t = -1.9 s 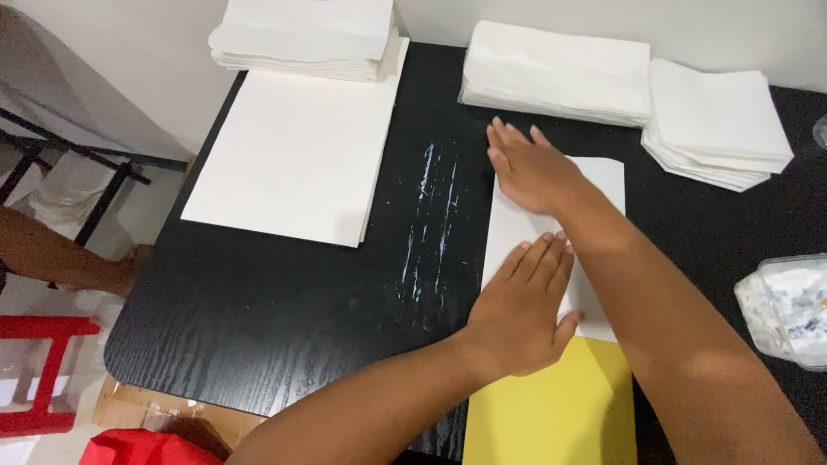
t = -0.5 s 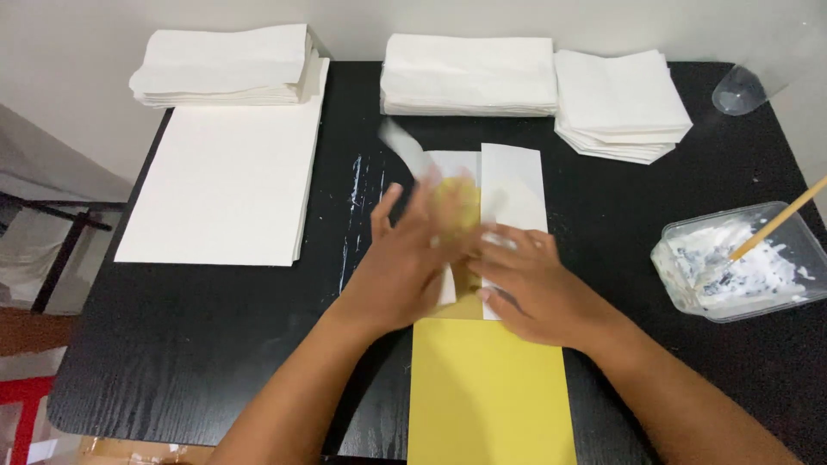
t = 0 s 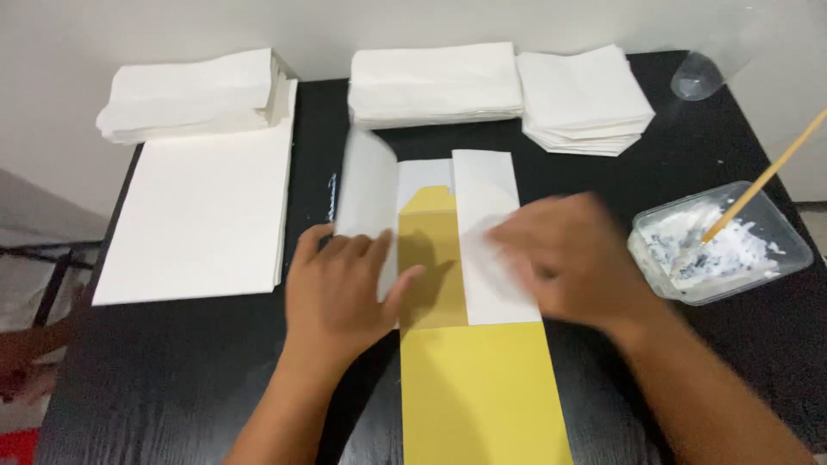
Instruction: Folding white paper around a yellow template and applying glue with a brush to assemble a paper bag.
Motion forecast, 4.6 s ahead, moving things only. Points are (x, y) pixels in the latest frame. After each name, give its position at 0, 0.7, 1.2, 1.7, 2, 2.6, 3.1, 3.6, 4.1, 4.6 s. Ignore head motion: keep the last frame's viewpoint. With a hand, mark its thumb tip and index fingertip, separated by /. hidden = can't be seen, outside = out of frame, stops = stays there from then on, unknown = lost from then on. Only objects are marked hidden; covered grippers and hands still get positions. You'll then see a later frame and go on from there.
white paper sheet with folded flaps: (468, 235) (462, 238) (460, 237) (456, 238) (456, 240) (457, 241) (457, 242) (455, 242) (452, 249) (450, 250)
long wooden glue brush: (765, 177) (824, 155) outside outside outside outside outside outside outside outside
clear plastic glue tub: (717, 243) (717, 243) (717, 243) (712, 252) (719, 266) (718, 266) (718, 267) (715, 265) (709, 256) (703, 243)
left hand: (417, 274)/(388, 239) (441, 287)/(428, 252) (442, 289)/(432, 254) (444, 289)/(431, 254) (443, 288)/(429, 255) (443, 288)/(429, 255) (439, 287)/(425, 255) stops
right hand: (505, 251)/(496, 255) (811, 164)/(799, 161) outside outside outside outside outside outside outside outside

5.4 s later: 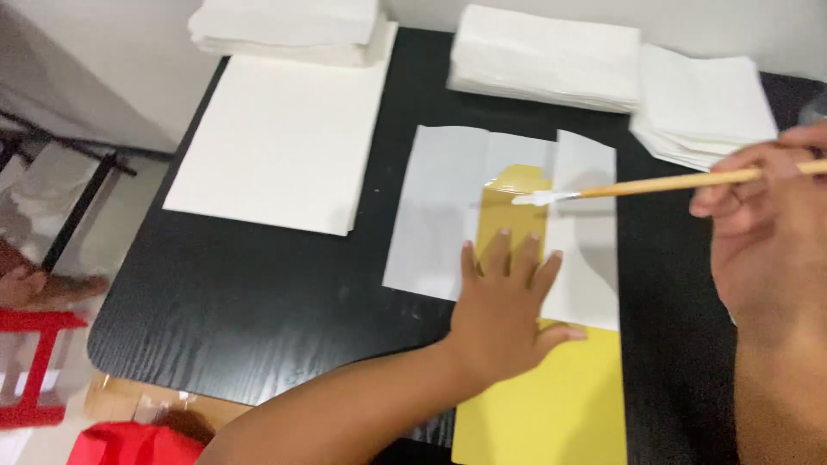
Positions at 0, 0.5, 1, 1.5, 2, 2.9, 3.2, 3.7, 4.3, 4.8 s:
white paper sheet with folded flaps: (504, 220) (483, 211) stops
long wooden glue brush: (685, 182) (506, 145) (473, 167) (474, 167) (474, 168) (473, 162) (474, 163) (480, 151) (475, 142) (476, 141)
left hand: (582, 335)/(556, 252) (570, 329)/(532, 251) (562, 334)/(523, 248) (561, 334)/(523, 248) (561, 336)/(525, 249) (557, 327)/(515, 244) stops
right hand: (775, 153)/(786, 138) (496, 136)/(501, 117) (456, 169)/(464, 155) (467, 156)/(474, 140) (469, 154)/(484, 138) (457, 156)/(471, 143) (457, 158)/(469, 142) (470, 139)/(482, 125) (466, 124)/(481, 113) (456, 133)/(469, 121)

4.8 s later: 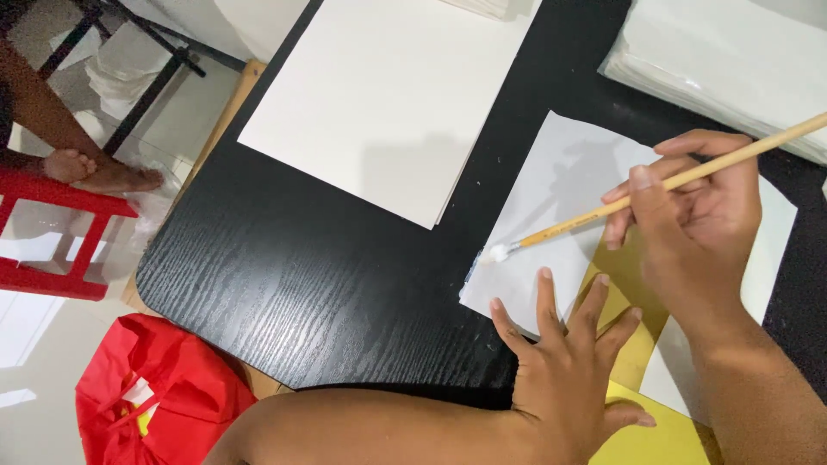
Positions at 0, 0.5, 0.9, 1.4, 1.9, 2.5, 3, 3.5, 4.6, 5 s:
white paper sheet with folded flaps: (594, 248) (598, 249) (599, 248) (600, 248) (599, 250) (600, 250) (610, 257) (647, 273) (669, 279) (678, 282)
long wooden glue brush: (662, 186) (669, 183) (673, 184) (672, 185) (675, 184) (683, 168) (784, 159) outside outside outside
left hand: (658, 420)/(636, 309) (658, 419)/(638, 309) (658, 421)/(636, 309) (658, 422)/(635, 307) (657, 422)/(636, 309) (659, 422)/(638, 309) (655, 417)/(636, 311) (670, 432)/(650, 323) (665, 428)/(659, 324) (672, 433)/(668, 327)
right hand: (636, 166)/(663, 155) (673, 151)/(715, 144) (690, 153)/(723, 147) (693, 156)/(726, 147) (676, 162)/(708, 150) (684, 145)/(707, 142) outside outside outside outside

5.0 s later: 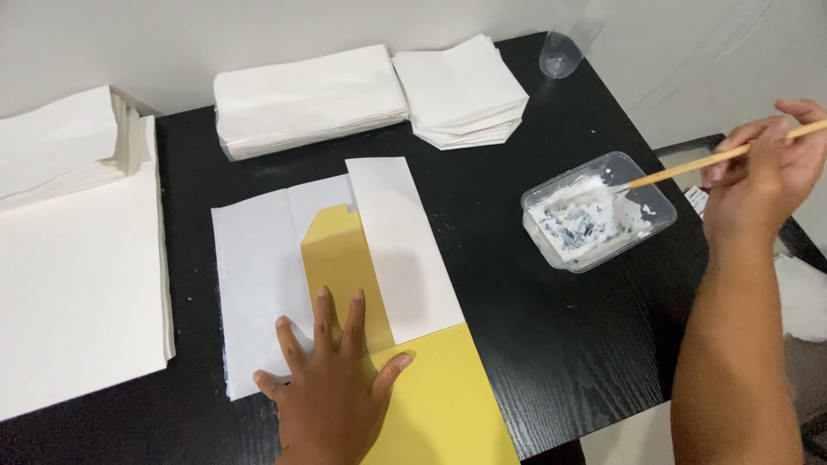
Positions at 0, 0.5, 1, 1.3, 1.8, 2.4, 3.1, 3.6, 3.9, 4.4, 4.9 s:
long wooden glue brush: (711, 160) (691, 166) (699, 163) (694, 161) (696, 163) (707, 165) (694, 159) (703, 163) (707, 160) (717, 152) (534, 143)
right hand: (780, 116)/(781, 113) (748, 124)/(757, 112) (741, 120)/(746, 115) (732, 120)/(738, 117) (728, 124)/(733, 118) (769, 127)/(769, 121) (711, 128)/(716, 122) (762, 124)/(767, 104) (767, 121)/(774, 106) (790, 128)/(768, 146) (613, 101)/(604, 116)

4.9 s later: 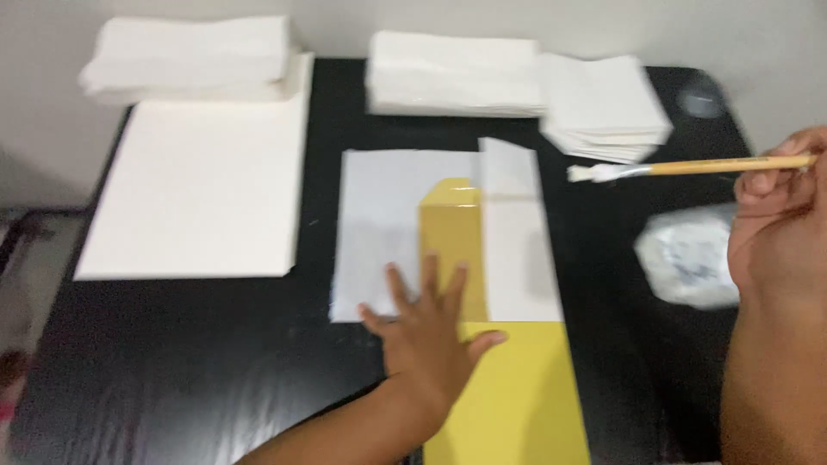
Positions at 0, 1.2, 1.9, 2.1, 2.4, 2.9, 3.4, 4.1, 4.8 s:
white paper sheet with folded flaps: (439, 235) (420, 229) stops
long wooden glue brush: (704, 167) (400, 107) (396, 109) (397, 114) (391, 109) (396, 112) (406, 107) (417, 108) (417, 99)
right hand: (821, 145)/(800, 158) (382, 95)/(396, 83) (376, 96)/(393, 86) (378, 107)/(390, 95) (377, 94)/(395, 82) (385, 92)/(401, 82) (391, 89)/(407, 81) (406, 104)/(409, 84) (407, 92)/(409, 78)

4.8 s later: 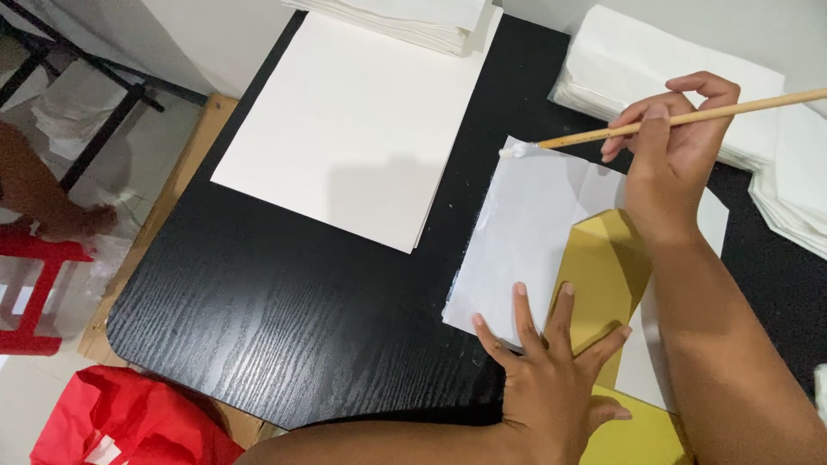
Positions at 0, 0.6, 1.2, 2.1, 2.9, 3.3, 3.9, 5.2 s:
white paper sheet with folded flaps: (563, 260) (564, 261) (563, 260) (565, 260) (565, 259) (563, 259) (563, 259) (579, 269)
long wooden glue brush: (669, 121) (681, 113) (681, 127) (679, 118) (639, 141) (592, 162) (658, 120) outside
right hand: (657, 108)/(676, 93) (667, 87)/(686, 95) (657, 106)/(674, 111) (654, 100)/(669, 100) (599, 145)/(607, 139) (553, 170)/(563, 160) (618, 110)/(633, 103) outside

